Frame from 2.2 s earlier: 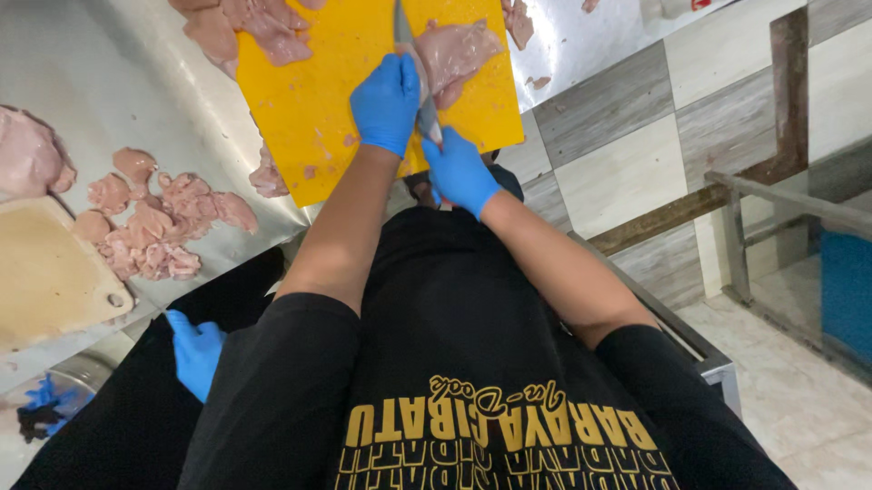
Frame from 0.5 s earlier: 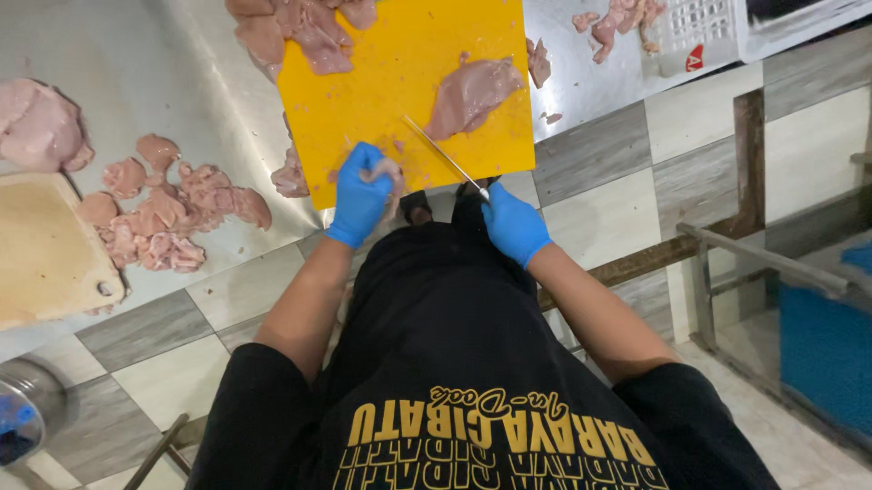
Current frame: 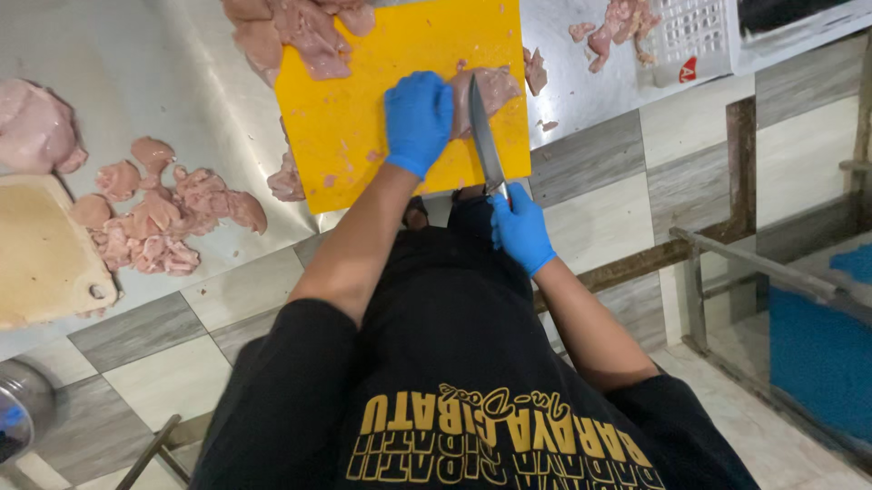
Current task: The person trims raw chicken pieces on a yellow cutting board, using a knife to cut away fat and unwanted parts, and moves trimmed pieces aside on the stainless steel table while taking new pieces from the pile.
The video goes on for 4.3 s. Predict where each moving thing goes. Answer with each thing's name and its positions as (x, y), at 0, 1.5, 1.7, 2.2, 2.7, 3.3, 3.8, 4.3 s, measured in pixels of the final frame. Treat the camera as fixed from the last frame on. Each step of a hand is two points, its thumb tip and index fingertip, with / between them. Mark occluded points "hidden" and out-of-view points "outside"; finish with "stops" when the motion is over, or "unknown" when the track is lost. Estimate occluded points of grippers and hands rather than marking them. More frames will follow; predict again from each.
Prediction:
red-handled knife: (486, 143) (476, 214) (512, 213) (522, 198) (551, 195) (492, 150) (463, 109) (463, 154)
raw chicken fillet: (480, 95) (473, 100) (465, 108) (472, 111) (487, 110) (485, 93) (481, 99) (477, 102)
left hand: (446, 92)/(438, 93) (457, 119)/(435, 99) (424, 128)/(423, 110) (482, 89)/(475, 49) (476, 92)/(480, 85) (462, 95)/(446, 102) (452, 96)/(441, 102) (448, 94)/(435, 92)
right hand: (495, 195)/(495, 203) (495, 247)/(503, 233) (538, 253)/(542, 258) (535, 243)/(544, 250) (557, 239)/(562, 248) (500, 200)/(511, 199) (468, 159)/(482, 159) (472, 196)/(484, 188)

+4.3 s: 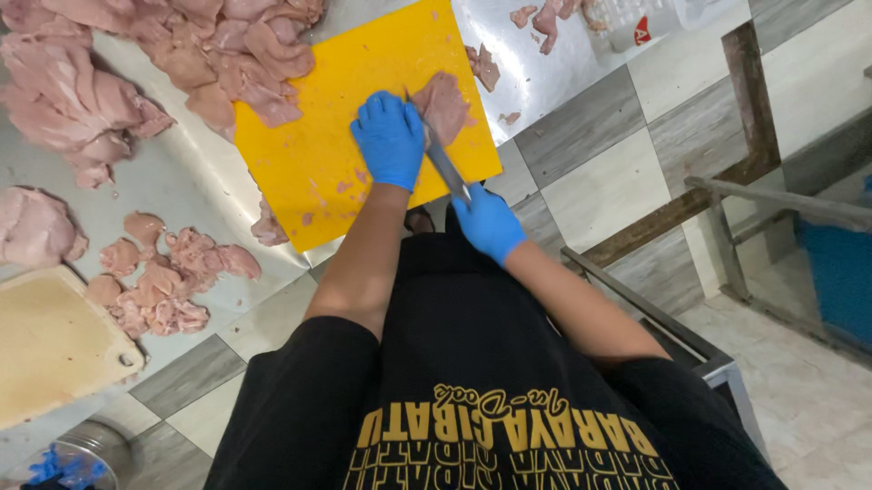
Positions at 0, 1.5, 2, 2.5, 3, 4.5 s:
red-handled knife: (440, 159) (500, 157) (469, 152) (469, 142) (464, 150) (435, 116)
raw chicken fillet: (440, 108) (424, 129) (424, 114) (433, 116) (419, 109) (411, 108)
left hand: (411, 106)/(398, 106) (412, 123)/(413, 127) (410, 118)/(402, 127) (427, 95)/(414, 99) (388, 81)/(368, 72) (420, 123)/(413, 137)
right hand: (457, 199)/(468, 187) (513, 203)/(520, 207) (480, 198)/(481, 207) (478, 192)/(478, 203) (481, 195)/(480, 205) (444, 164)/(456, 164)

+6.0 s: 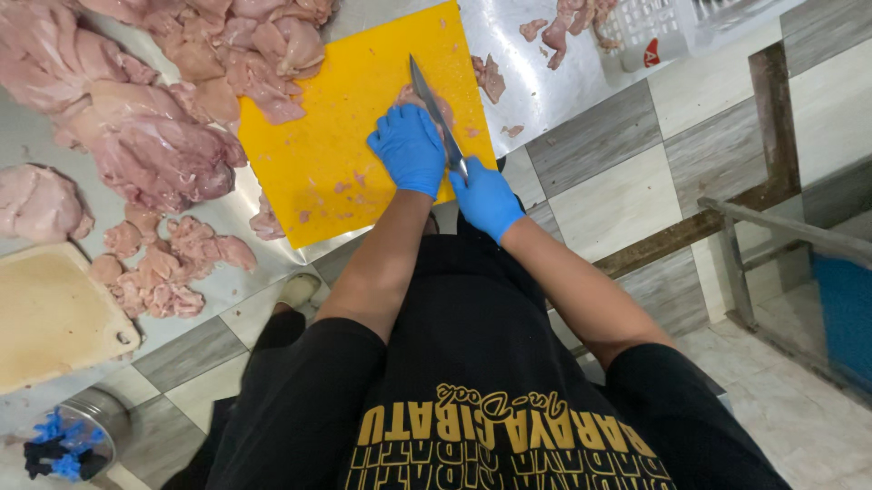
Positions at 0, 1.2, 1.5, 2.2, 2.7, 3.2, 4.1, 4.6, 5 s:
red-handled knife: (437, 120) (408, 186) (444, 176) (355, 170) (372, 173) (508, 148) (449, 130) (474, 126) (413, 156)
raw chicken fillet: (425, 109) (335, 122) (345, 140) (356, 145) (356, 145) (382, 137) hidden hidden hidden
large raw chicken breast: (166, 152) (166, 152) (166, 152) (166, 152) (166, 152) (166, 152) (148, 167) (206, 172) (346, 119)
left hand: (435, 123)/(416, 107) (343, 130)/(319, 130) (307, 148)/(310, 146) (327, 172)/(341, 179) (146, 112)/(180, 104) (405, 152)/(395, 146) (95, 182)/(85, 181) (264, 150)/(241, 147) (360, 181)/(307, 148)
right hand: (453, 175)/(467, 172) (451, 221)/(466, 211) (477, 209)/(493, 203) (410, 197)/(411, 186) (426, 201)/(430, 185) (524, 192)/(530, 191) (456, 184)/(467, 191) (486, 184)/(495, 189) (453, 204)/(456, 187)

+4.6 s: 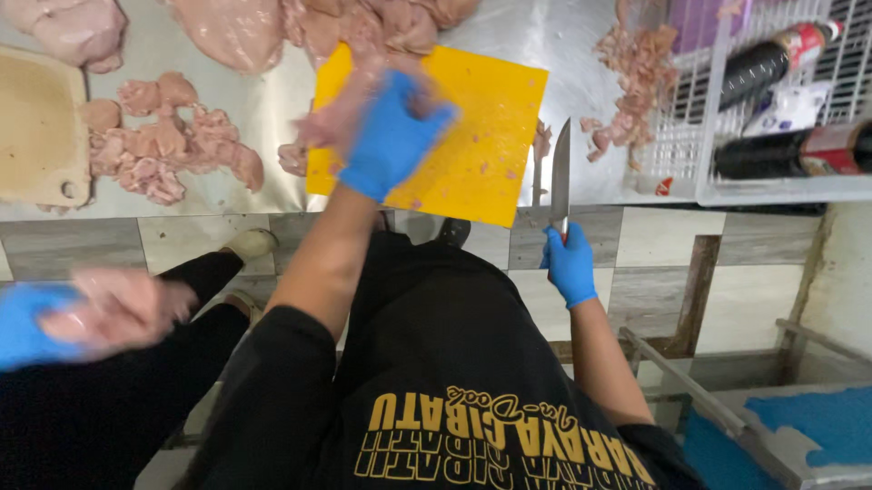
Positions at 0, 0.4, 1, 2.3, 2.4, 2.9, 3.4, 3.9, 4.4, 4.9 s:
red-handled knife: (561, 184) (509, 180) (472, 171) (465, 126) (515, 128) (549, 127) stops
large raw chicken breast: (357, 103) (475, 126) (482, 133) (435, 138) (433, 141) (430, 151) (429, 147) (429, 134) (447, 148) (449, 146)
chicken breast half: hidden hidden hidden (479, 105) (505, 89) (601, 66) stops
left hand: (438, 116)/(415, 103) (463, 178)/(445, 131) (467, 176)/(452, 135) (445, 171)/(435, 142) (445, 171)/(431, 141) (410, 186)/(404, 175) (409, 160)/(408, 163) (462, 183)/(463, 146) (461, 188)/(464, 166) (459, 161)/(454, 134)
right hand: (549, 231)/(552, 238) (528, 232)/(533, 221) (481, 238)/(493, 221) (507, 167)/(508, 148) (529, 166)/(537, 144) (562, 171)/(573, 164) (459, 166)/(459, 160) (459, 179)/(467, 182) (481, 166)/(489, 182) (470, 163)/(481, 164)

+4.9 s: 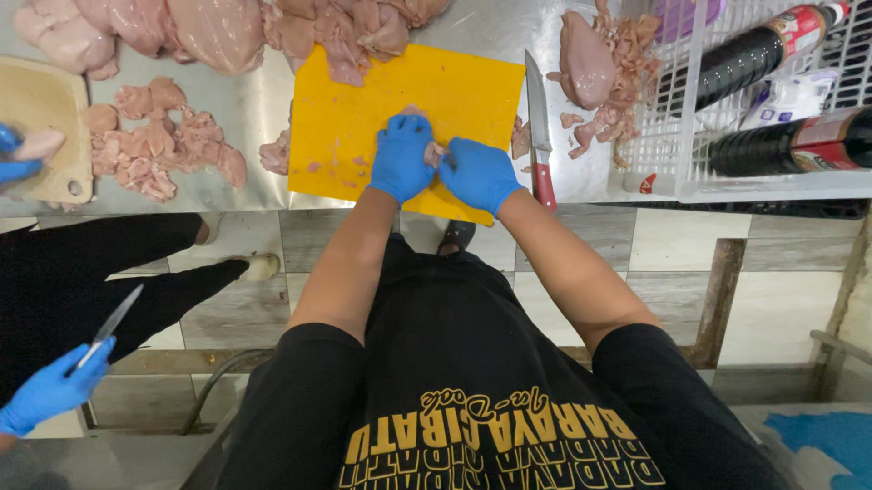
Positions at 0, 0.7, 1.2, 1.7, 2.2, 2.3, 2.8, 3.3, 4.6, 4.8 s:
large raw chicken breast: (425, 144) (419, 142) (414, 134) stops
left hand: (436, 159)/(430, 132) (417, 177)/(427, 145) (424, 172)/(423, 127) (415, 146)/(417, 126) (422, 149)/(428, 129) (421, 151)/(428, 129) (421, 161)/(429, 138) (422, 160)/(431, 136) (422, 150)/(425, 139) (421, 151)/(427, 139)
right hand: (440, 161)/(454, 161) (426, 164)/(435, 149) (419, 153)/(426, 140) (415, 152)/(423, 138) (415, 154)/(428, 150) (418, 159)/(428, 152) (421, 163)/(425, 155) stops

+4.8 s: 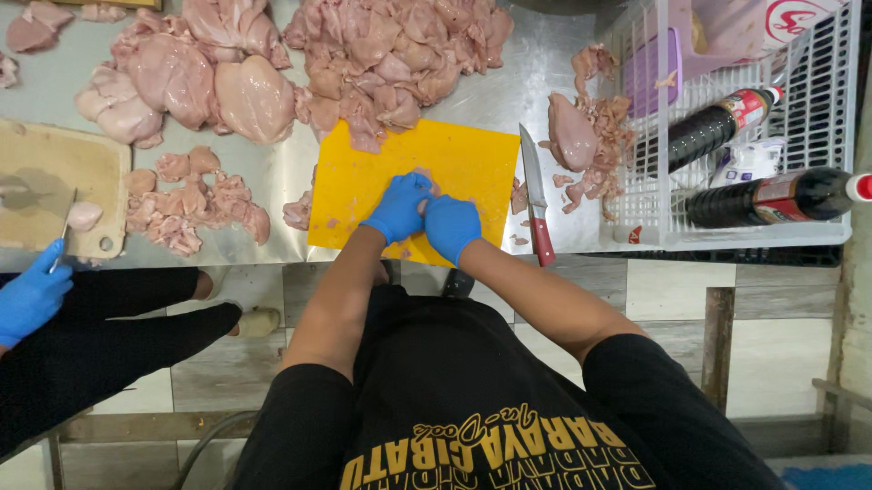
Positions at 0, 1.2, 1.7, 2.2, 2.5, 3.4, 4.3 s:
large raw chicken breast: (425, 196) (440, 219) (456, 226) (465, 225) (478, 219) (458, 212) (454, 205)
left hand: (430, 212)/(435, 201) (453, 228)/(454, 222) (462, 233)/(463, 228) (478, 213)/(479, 227) (486, 225)/(484, 230) (460, 225)/(463, 216) (460, 229)/(464, 227)
right hand: (434, 220)/(431, 216) (465, 223)/(466, 236) (474, 226)/(468, 236) (489, 208)/(487, 214) (495, 217)/(494, 224) (472, 232)/(471, 226) (460, 234)/(466, 235)

